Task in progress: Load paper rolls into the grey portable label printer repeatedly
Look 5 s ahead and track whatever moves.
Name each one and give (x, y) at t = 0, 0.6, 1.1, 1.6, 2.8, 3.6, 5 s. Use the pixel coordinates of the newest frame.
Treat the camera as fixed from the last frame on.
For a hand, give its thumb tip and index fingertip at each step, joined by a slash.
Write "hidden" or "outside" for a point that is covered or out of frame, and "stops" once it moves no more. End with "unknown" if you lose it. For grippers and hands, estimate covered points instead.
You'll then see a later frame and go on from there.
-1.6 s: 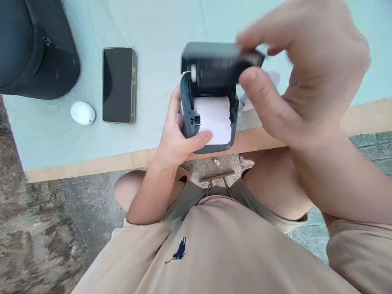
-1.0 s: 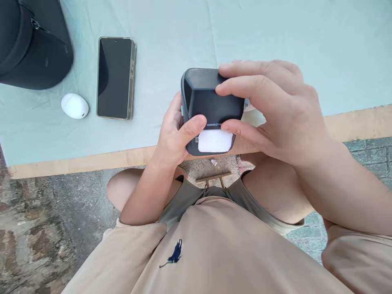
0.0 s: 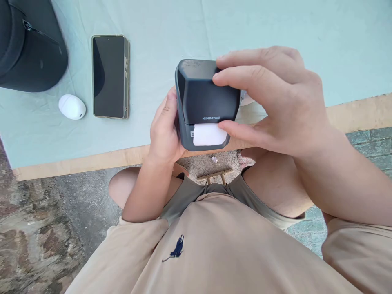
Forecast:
white paper roll with wide black ribbed core: hidden (210, 95) (215, 101) (351, 41) (299, 53) (318, 42) (318, 42)
white paper roll with narrow core: (246, 96) (246, 96) (246, 96) (246, 96) (246, 96) (256, 84) (221, 86)
left hand: (171, 85)/(196, 84) (182, 92)/(203, 87) (180, 100)/(198, 97) (175, 90)/(201, 89) (178, 94)/(202, 86) (178, 95)/(202, 86) (187, 105)/(199, 85)
right hand: (221, 117)/(209, 82) (237, 88)/(229, 90) (225, 105)/(214, 94) (356, 18)/(308, 17) (263, 94)/(285, 36) (247, 97)/(244, 75) (218, 94)/(222, 85)

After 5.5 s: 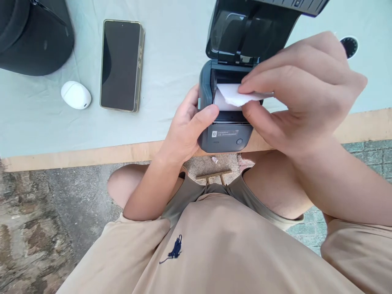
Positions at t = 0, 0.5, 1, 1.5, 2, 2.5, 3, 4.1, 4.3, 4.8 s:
grey portable label printer: (225, 109) (230, 106) (229, 106) (231, 106) (236, 107) (232, 106) stops
white paper roll with narrow core: (236, 96) (234, 103) (235, 105) hidden hidden hidden hidden (235, 98) hidden hidden
left hand: (217, 97)/(220, 90) (229, 117)/(222, 89) (225, 135)/(218, 85) (220, 129)/(213, 72) (215, 132)/(218, 79) (210, 93)/(225, 83) (195, 78)/(229, 87) (194, 84)/(224, 85) stops
right hand: (249, 102)/(234, 97) (256, 113)/(249, 110) (273, 87)/(294, 15) (250, 116)/(246, 92) (242, 125)/(239, 64) (242, 122)/(235, 63) (240, 123)/(236, 62) unknown

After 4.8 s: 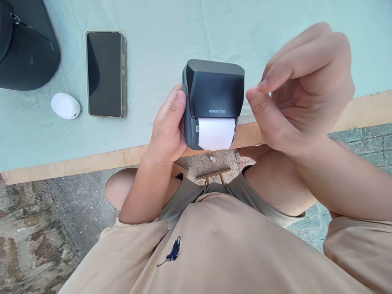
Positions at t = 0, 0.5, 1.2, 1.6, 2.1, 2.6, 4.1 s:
left hand: (172, 87)/(203, 87) (192, 113)/(198, 89) (180, 93)/(197, 86) (190, 85)/(203, 85) (194, 84)/(202, 86) (196, 83)/(202, 86) (178, 83)/(208, 79)
right hand: (244, 95)/(249, 94) (238, 99)/(253, 92) (248, 116)/(231, 128) (253, 95)/(237, 76) (243, 103)/(244, 111) (233, 111)/(246, 112) (229, 89)/(211, 87)

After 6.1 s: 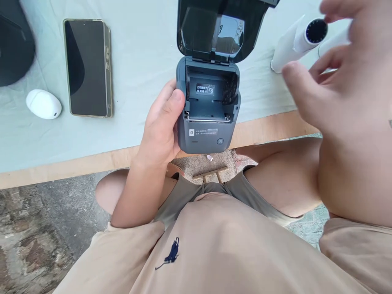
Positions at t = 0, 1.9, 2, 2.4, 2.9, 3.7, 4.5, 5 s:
white paper roll with wide black ribbed core: (298, 44) hidden (230, 78) (211, 81) (203, 99) (211, 104) hidden hidden
left hand: (168, 77)/(202, 75) (185, 84)/(200, 81) (187, 86)/(198, 81) (184, 90)/(196, 84) (181, 92)/(196, 87) (199, 125)/(187, 69) (198, 98)/(197, 81) (163, 92)/(199, 68)

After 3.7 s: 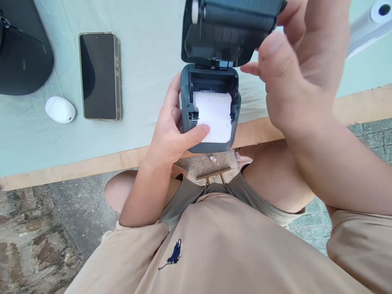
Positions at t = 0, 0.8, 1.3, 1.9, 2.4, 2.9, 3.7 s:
grey portable label printer: (210, 108) (211, 107) (209, 106) (208, 103) (209, 103) (208, 106) (203, 100)
white paper roll with wide black ribbed core: (213, 105) hidden hidden hidden (210, 102) (210, 94) (305, 52)
left hand: (202, 125)/(190, 73) (201, 99)/(200, 84) (168, 95)/(201, 72) (167, 80)/(196, 80) (179, 86)/(199, 72) (181, 83)/(203, 71) (179, 87)/(195, 78)
right hand: (256, 39)/outside (214, 124)/(206, 73) (223, 98)/(208, 70) (221, 124)/(201, 71) unknown

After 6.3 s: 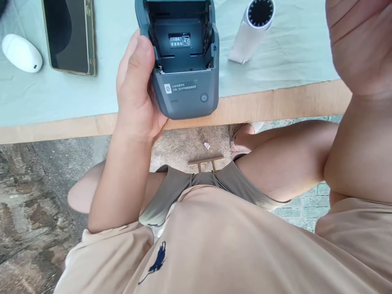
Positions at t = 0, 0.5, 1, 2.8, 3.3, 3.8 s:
grey portable label printer: (182, 57) (182, 61) (175, 62) (184, 58) (180, 57) (170, 53)
left hand: (140, 27)/(174, 21) outside (132, 38)/(162, 22) (178, 100)/(166, 30) (179, 95)/(168, 33) (145, 42)/(161, 19)

